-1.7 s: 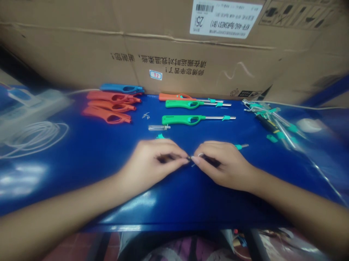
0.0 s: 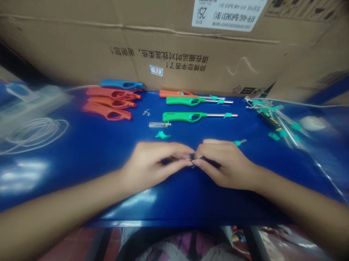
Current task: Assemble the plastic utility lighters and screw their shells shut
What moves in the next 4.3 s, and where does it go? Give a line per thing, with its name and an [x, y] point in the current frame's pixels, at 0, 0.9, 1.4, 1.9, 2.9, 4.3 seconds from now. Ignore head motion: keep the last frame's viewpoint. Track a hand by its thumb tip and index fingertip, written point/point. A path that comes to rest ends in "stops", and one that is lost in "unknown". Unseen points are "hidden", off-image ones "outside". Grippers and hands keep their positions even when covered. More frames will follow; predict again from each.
small black igniter with white wire: [193, 157] [198, 170] [198, 170] [197, 172] [195, 173] [190, 154]
metal lighter nozzle tube with green fitting: [237, 144] [230, 141] [230, 140] [230, 141] [228, 141] [238, 147]
left hand: [189, 164]/[193, 155] [193, 176]/[199, 169] [193, 174]/[198, 174] [193, 177]/[198, 176] [191, 183]/[194, 179] [189, 160]/[194, 154]
right hand: [195, 163]/[198, 166] [201, 174]/[202, 176] [203, 174]/[201, 172] [201, 176]/[200, 173] [198, 177]/[199, 175] [194, 160]/[192, 161]

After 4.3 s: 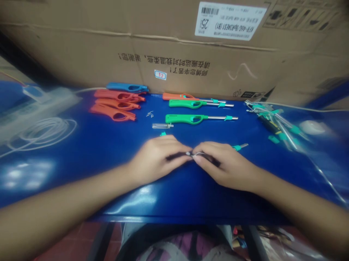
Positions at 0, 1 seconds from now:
metal lighter nozzle tube with green fitting: [237, 148] [244, 151]

